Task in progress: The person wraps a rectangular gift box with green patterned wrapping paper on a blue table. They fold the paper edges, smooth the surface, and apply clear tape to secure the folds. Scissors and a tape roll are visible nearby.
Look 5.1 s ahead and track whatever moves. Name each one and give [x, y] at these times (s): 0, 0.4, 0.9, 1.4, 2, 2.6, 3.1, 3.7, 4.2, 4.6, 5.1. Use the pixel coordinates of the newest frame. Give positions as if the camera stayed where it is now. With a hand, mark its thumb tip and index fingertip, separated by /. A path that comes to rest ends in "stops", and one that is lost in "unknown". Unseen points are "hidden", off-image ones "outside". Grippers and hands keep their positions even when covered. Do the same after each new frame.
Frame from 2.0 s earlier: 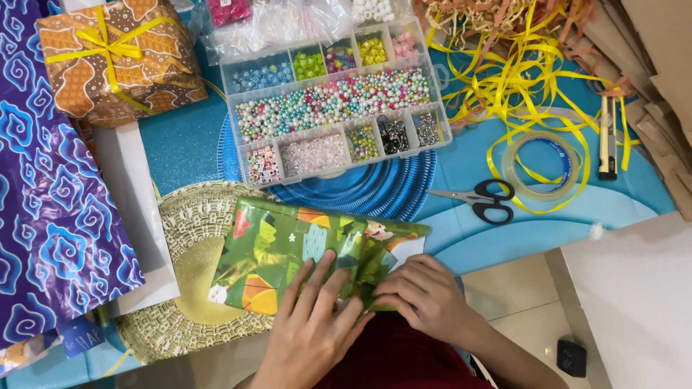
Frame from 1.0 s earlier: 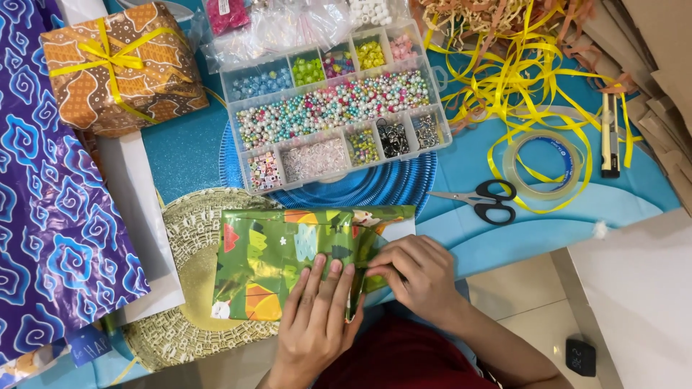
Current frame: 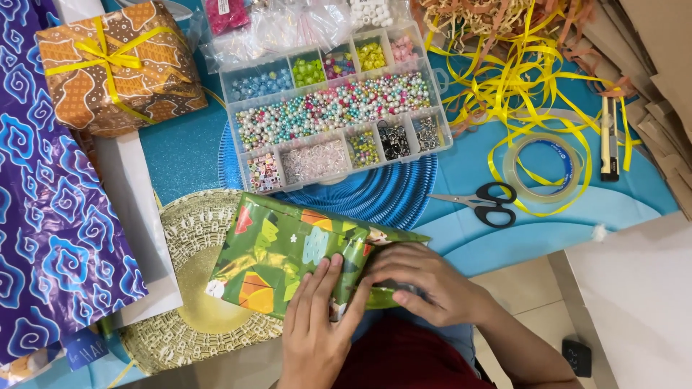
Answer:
left hand: [342, 295]/[367, 279] [348, 290]/[360, 285] [348, 293]/[364, 286] [350, 293]/[363, 289] [350, 294]/[362, 289] [346, 294]/[363, 290] [354, 293]/[363, 291] [355, 292]/[363, 289] [352, 292]/[363, 290] [352, 293]/[363, 290] [357, 288]/[362, 288]
right hand: [393, 295]/[369, 284] [370, 326]/[367, 283] [384, 288]/[374, 270] [386, 283]/[380, 277] [384, 276]/[359, 285] [384, 278]/[373, 273] [391, 272]/[392, 268] [388, 263]/[386, 268] [371, 271]/[370, 273] [369, 278]/[368, 263] [372, 262]/[388, 248]

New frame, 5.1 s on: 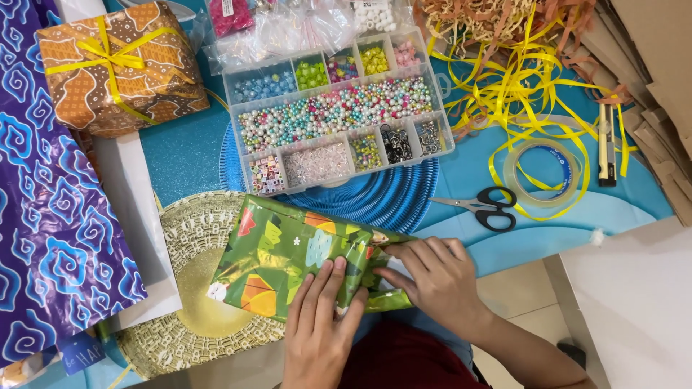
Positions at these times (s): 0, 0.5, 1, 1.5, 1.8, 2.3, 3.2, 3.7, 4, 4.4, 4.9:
left hand: [359, 292]/[364, 292] [354, 292]/[370, 281] [347, 282]/[350, 258] [351, 294]/[355, 267] [347, 298]/[351, 265] [348, 297]/[351, 264] [349, 290]/[351, 264] [351, 292]/[353, 265] [350, 293]/[350, 265] [362, 284]/[356, 253] [386, 285]/[373, 242]
right hand: [374, 266]/[390, 252] [380, 248]/[396, 254] [364, 297]/[381, 247] [371, 263]/[382, 250] [371, 267]/[381, 257] [362, 328]/[352, 313] [371, 315]/[359, 284] [382, 330]/[371, 280] [387, 336]/[375, 285] [394, 250]/[411, 214] [391, 221]/[396, 214]

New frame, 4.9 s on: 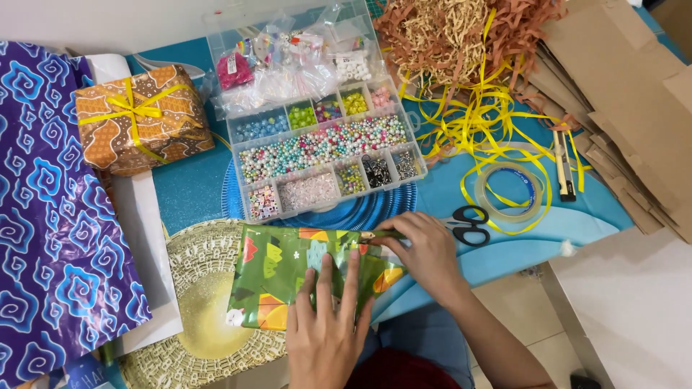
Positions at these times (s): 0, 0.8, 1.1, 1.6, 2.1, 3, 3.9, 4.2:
left hand: [372, 294]/[357, 253] [365, 289]/[362, 248] [371, 287]/[367, 245] [365, 271]/[358, 214] [373, 285]/[364, 263] [390, 335]/[378, 268] [377, 325]/[370, 287] [389, 324]/[371, 275]
right hand: [376, 238]/[379, 231] [382, 237]/[384, 218] [380, 246]/[380, 223] [382, 268]/[390, 248] [375, 261]/[373, 253] [402, 285]/[401, 282] [395, 306]/[392, 298] [396, 313]/[395, 305]

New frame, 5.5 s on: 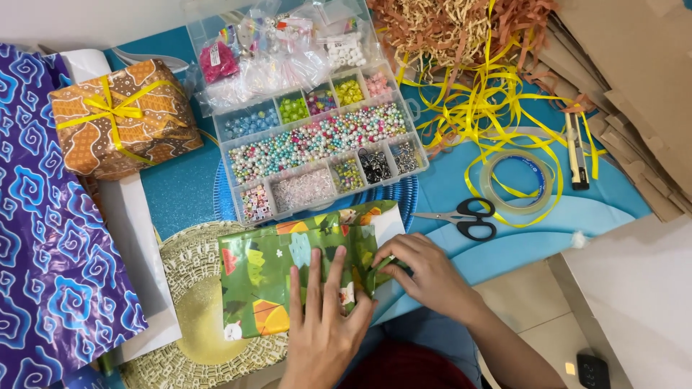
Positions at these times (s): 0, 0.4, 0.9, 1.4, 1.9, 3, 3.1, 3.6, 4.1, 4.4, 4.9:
left hand: [378, 297]/[357, 301] [376, 298]/[358, 304] [382, 312]/[360, 279] [360, 308]/[354, 270] [359, 312]/[357, 270] [358, 292]/[354, 266] [357, 294]/[354, 265] [365, 296]/[372, 273] [367, 286]/[362, 248] stops
right hand: [380, 265]/[378, 266] [373, 254]/[364, 258] [374, 278]/[375, 275] [381, 269]/[382, 275] [373, 287]/[374, 262] [373, 273]/[402, 243] [382, 255]/[410, 229] [389, 241]/[393, 233] [387, 261]/[397, 269] [385, 271]/[388, 279] [384, 279]/[390, 290]

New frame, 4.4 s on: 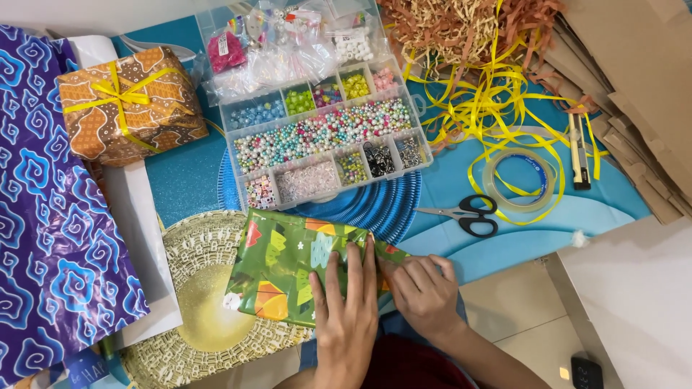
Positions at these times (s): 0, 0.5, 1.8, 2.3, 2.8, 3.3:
gift box in green patterned wrapping paper: [303, 270] [303, 271] [305, 273] [302, 275] [295, 278] [293, 282]
left hand: [371, 276]/[367, 238] [374, 274]/[369, 237] [360, 313]/[367, 281] [353, 322]/[355, 293] [336, 330]/[338, 307] [344, 323]/[332, 296]
right hand: [387, 264]/[390, 272] [387, 271]/[392, 282] [367, 310]/[368, 305] [365, 311]/[365, 308] [359, 332]/[363, 318] [353, 329]/[359, 330]

